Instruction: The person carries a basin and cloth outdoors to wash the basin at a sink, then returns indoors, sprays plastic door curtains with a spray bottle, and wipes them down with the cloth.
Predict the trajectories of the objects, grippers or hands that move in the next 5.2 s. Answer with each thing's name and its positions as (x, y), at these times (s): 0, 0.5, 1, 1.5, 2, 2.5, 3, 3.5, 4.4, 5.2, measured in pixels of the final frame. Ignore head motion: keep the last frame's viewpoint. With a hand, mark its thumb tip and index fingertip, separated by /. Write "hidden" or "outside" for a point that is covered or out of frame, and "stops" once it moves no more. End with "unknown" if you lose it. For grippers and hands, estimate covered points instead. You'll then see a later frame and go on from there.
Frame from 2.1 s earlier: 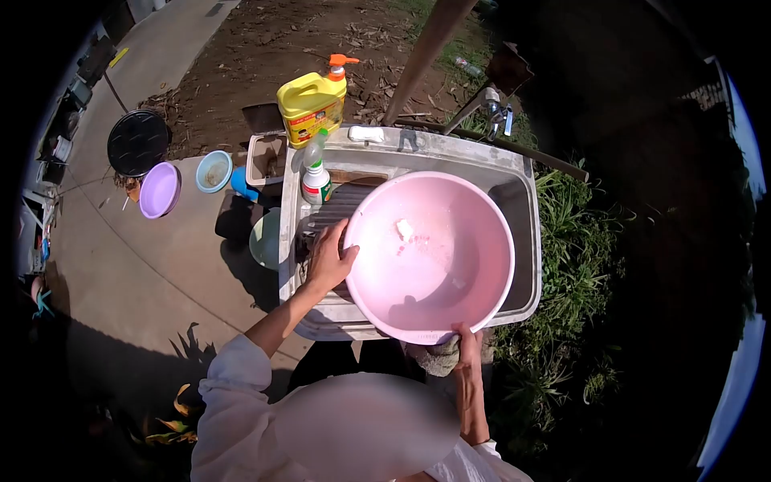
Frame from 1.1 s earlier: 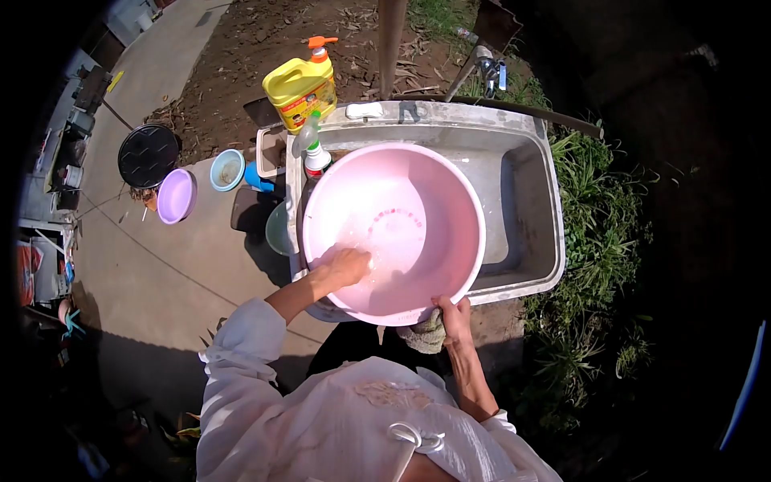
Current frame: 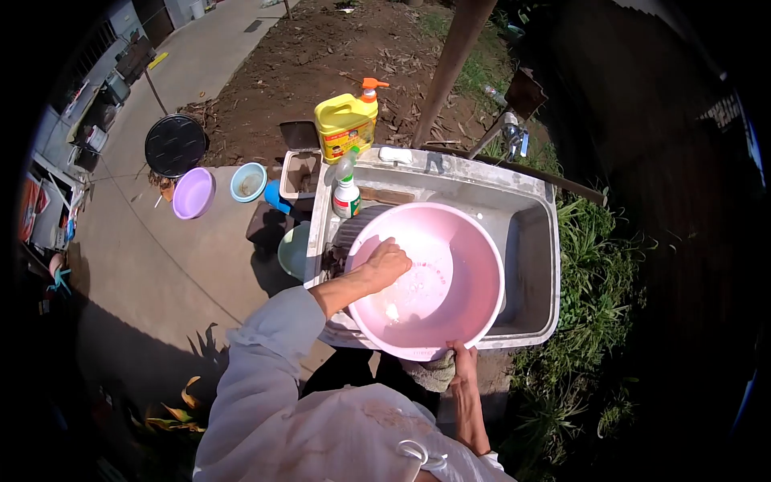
pink plastic basin: (425, 281) (434, 288) (474, 309) (480, 294) (419, 276) (341, 279) (274, 267) (197, 233) (107, 191) (94, 143)
grey-green cleaning cloth: (432, 372) (434, 376) (448, 395) (456, 379) (462, 353) (381, 368) (308, 363) (229, 311) (119, 222) (93, 169)
white spray bottle with green nozzle: (346, 190) (346, 190) (348, 181) (301, 221) (261, 445) (276, 470) (220, 449) (194, 427) (142, 388) (73, 278)
left hand: (406, 266)/(406, 271) (367, 210)/(358, 217) (360, 174)/(342, 154) (311, 208)/(298, 206) (241, 430)/(242, 437) (248, 461)/(250, 468) (199, 437)/(200, 443) (177, 417)/(180, 425) (134, 385)/(138, 394) (71, 273)/(71, 280)
right hand: (451, 344)/(449, 339) (458, 350)/(459, 340) (477, 368)/(477, 359) (483, 351)/(479, 341) (446, 332)/(436, 323) (388, 338)/(373, 332) (312, 337)/(306, 327) (220, 278)/(222, 274) (114, 200)/(117, 204) (95, 152)/(95, 155)

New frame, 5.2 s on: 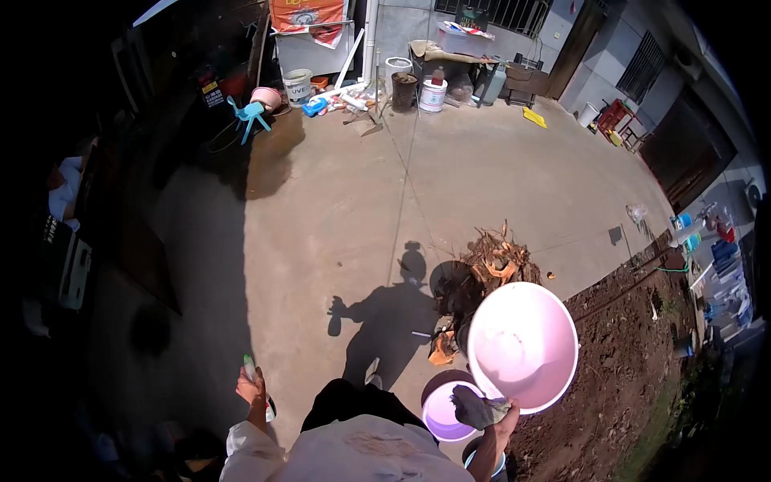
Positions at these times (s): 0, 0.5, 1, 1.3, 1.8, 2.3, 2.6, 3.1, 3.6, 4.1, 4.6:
pink plastic basin: (523, 347) (532, 234) (552, 180) (570, 160) (590, 150) (616, 157) (634, 165) (647, 165) (655, 172) (658, 164) (662, 163)
grey-green cleaning cloth: (478, 408) (491, 282) (523, 201) (542, 169) (567, 150) (593, 150) (614, 157) (632, 161) (642, 168) (649, 160) (654, 159)
white spray bottle with green nozzle: (258, 388) (279, 279) (406, 118) (414, 123) (486, 112) (531, 109) (547, 117) (567, 113) (604, 128) (593, 122) (622, 130)
left hand: (258, 370)/(248, 370) (283, 269)/(273, 271) (416, 117)/(411, 115) (421, 125)/(415, 122) (457, 103)/(451, 100) (534, 110)/(532, 107) (550, 118)/(547, 115) (569, 115)/(567, 114) (605, 129)/(603, 127) (596, 125)/(593, 124) (623, 131)/(622, 130)
right hand: (511, 396)/(503, 392) (519, 260)/(511, 261) (546, 195)/(541, 198) (563, 167)/(558, 170) (584, 151)/(579, 155) (608, 153)/(605, 157) (628, 161)/(625, 164) (643, 163)/(640, 165) (651, 170)/(649, 172) (655, 162)/(653, 164) (660, 161)/(658, 163)

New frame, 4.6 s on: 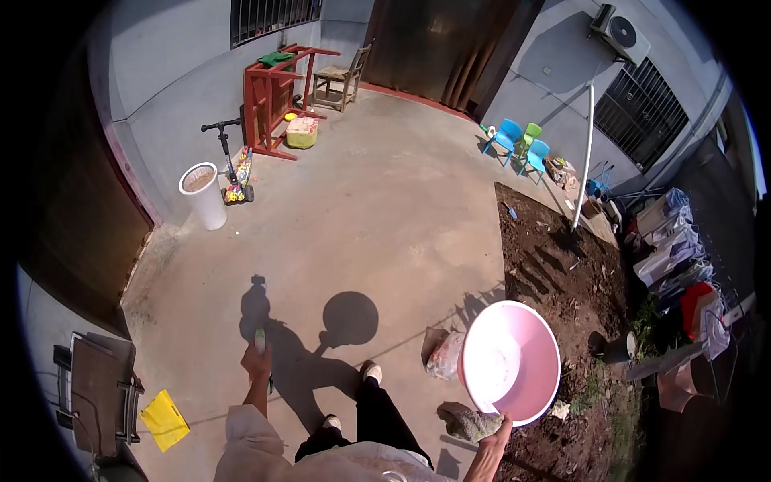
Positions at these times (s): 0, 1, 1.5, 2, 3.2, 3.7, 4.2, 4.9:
pink plastic basin: (511, 363) (505, 162) (501, 133) (490, 100) (455, 64) (443, 58) (436, 48) (442, 56)
grey-green cleaning cloth: (469, 422) (485, 178) (489, 142) (480, 107) (451, 68) (441, 61) (437, 51) (438, 58)
white spray bottle with green nozzle: (261, 352) (333, 196) (404, 117) hidden (403, 56) (438, 39) (432, 31) (419, 32)
plastic strip door curtain: (440, 51) (440, 51) (440, 51) (440, 51) (440, 51) (435, 42) (432, 43) (398, 46)
left hand: (266, 348)/(258, 346) (334, 176)/(331, 175) (408, 115)/(403, 113) (392, 108)/(386, 108) (406, 56)/(403, 56) (442, 39)/(442, 39) (435, 30)/(435, 31) (419, 30)/(416, 29)
right hand: (502, 411)/(493, 403) (502, 176)/(500, 178) (500, 142)/(498, 142) (490, 104)/(487, 107) (457, 67)/(456, 68) (446, 60)/(446, 61) (440, 50)/(440, 52) (442, 57)/(442, 58)

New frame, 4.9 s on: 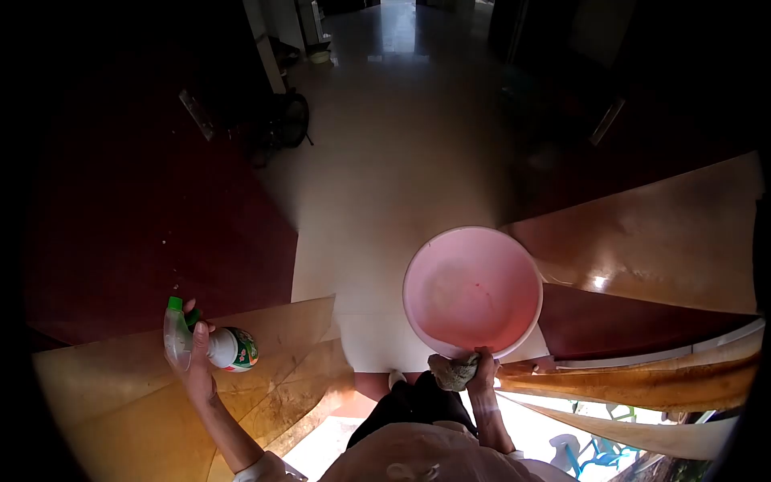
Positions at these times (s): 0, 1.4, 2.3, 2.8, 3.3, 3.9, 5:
pink plastic basin: (472, 294) (526, 152) (580, 107) (595, 81) (602, 82) (598, 80) hidden
grey-green cleaning cloth: (453, 371) (495, 170) (560, 115) (579, 89) (589, 90) (586, 85) (471, 99)
white spray bottle with green nozzle: (214, 343) (333, 146) (454, 83) (479, 66) (517, 61) (541, 60) (540, 92)
plastic strip door curtain: (229, 398) outside stops
left hand: (199, 323)/(177, 300) (339, 130)/(335, 129) (457, 76)/(452, 73) (483, 62)/(480, 62) (520, 58)/(518, 59) (544, 61)/(544, 61) (538, 93)/(540, 96)
right hand: (480, 347)/(480, 346) (519, 169)/(516, 170) (575, 114)/(575, 116) (592, 86)/(592, 89) (600, 87)/(599, 90) (599, 83)/(596, 87) (459, 95)/(465, 100)

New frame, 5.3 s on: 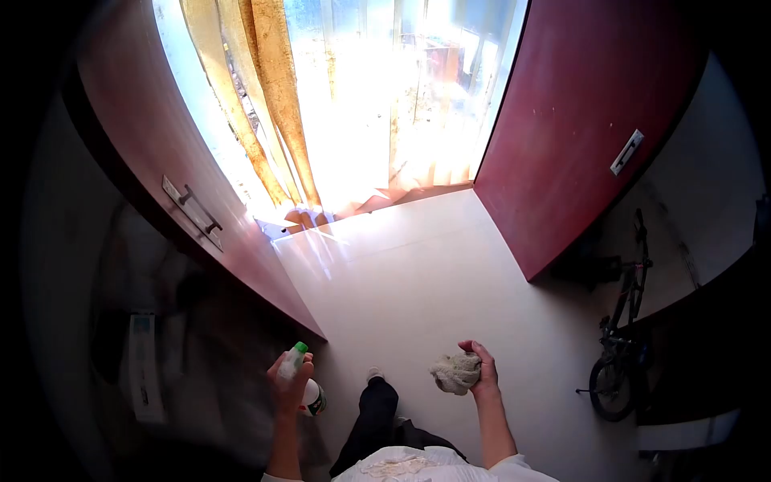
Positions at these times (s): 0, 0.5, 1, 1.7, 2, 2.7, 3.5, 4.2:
grey-green cleaning cloth: (455, 372) (469, 247) (480, 158) (454, 103) (448, 102) (466, 131) (500, 183) (518, 190)
white spray bottle with green nozzle: (302, 381) (333, 205) (360, 136) (377, 107) (382, 100) (438, 119) (469, 148) (480, 115)
stained clear plastic curtain strip: hidden (472, 87) (472, 87) (472, 87) (477, 77) (459, 96) (463, 128) (465, 127)
left hand: (311, 365)/(307, 356) (345, 190)/(343, 189) (365, 127)/(361, 129) (378, 104)/(376, 105) (386, 99)/(383, 100) (437, 117)/(433, 118) (483, 143)/(475, 147) (498, 117)/(485, 115)
right hand: (476, 343)/(468, 344) (487, 225)/(484, 226) (484, 141)/(485, 143) (450, 91)/(456, 88) (446, 92)/(449, 91) (467, 118)/(465, 124) (488, 164)/(487, 176) (506, 168)/(503, 181)

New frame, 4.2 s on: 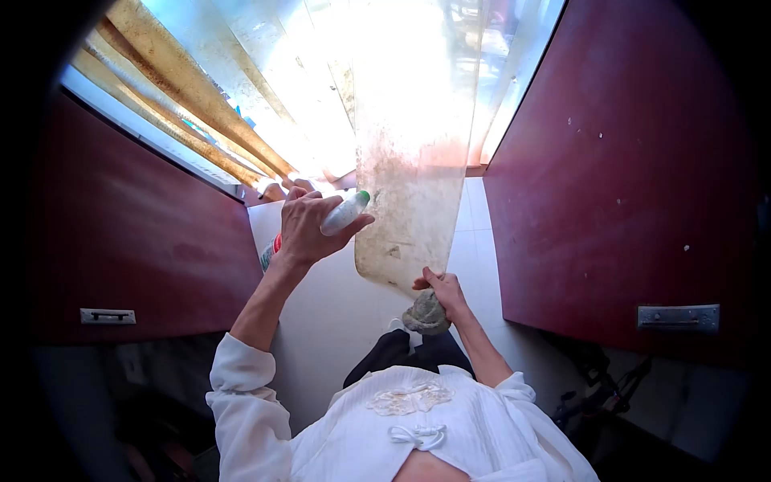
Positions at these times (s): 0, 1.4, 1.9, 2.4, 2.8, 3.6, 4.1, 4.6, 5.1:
grey-green cleaning cloth: (426, 313) (443, 319) (451, 321) (449, 315) (445, 313) (438, 319) (432, 344) (448, 392) (419, 433)
white spray bottle with green nozzle: (311, 231) (351, 250) (303, 198) (312, 279) (307, 292) (344, 314) (331, 322) (352, 397) (321, 425)
stained clear plastic curtain strip: (413, 145) (418, 139) (429, 134) (432, 146) (427, 154) (423, 159) (426, 185) (432, 220) (425, 269)
left hand: (369, 220)/(344, 212) (417, 259)/(392, 248) (376, 183)/(347, 180) (373, 285)/(350, 276) (367, 299)/(347, 290) (406, 318)/(385, 307) (364, 309)/(362, 288) (371, 384)/(377, 362) (369, 425)/(356, 411)
right hand: (425, 268)/(418, 282) (441, 275)/(434, 290) (452, 275)/(444, 291) (452, 270)/(444, 286) (450, 267)/(442, 283) (453, 268)/(433, 286) (452, 297)/(427, 308) (436, 366)/(435, 361) (438, 399)/(421, 400)

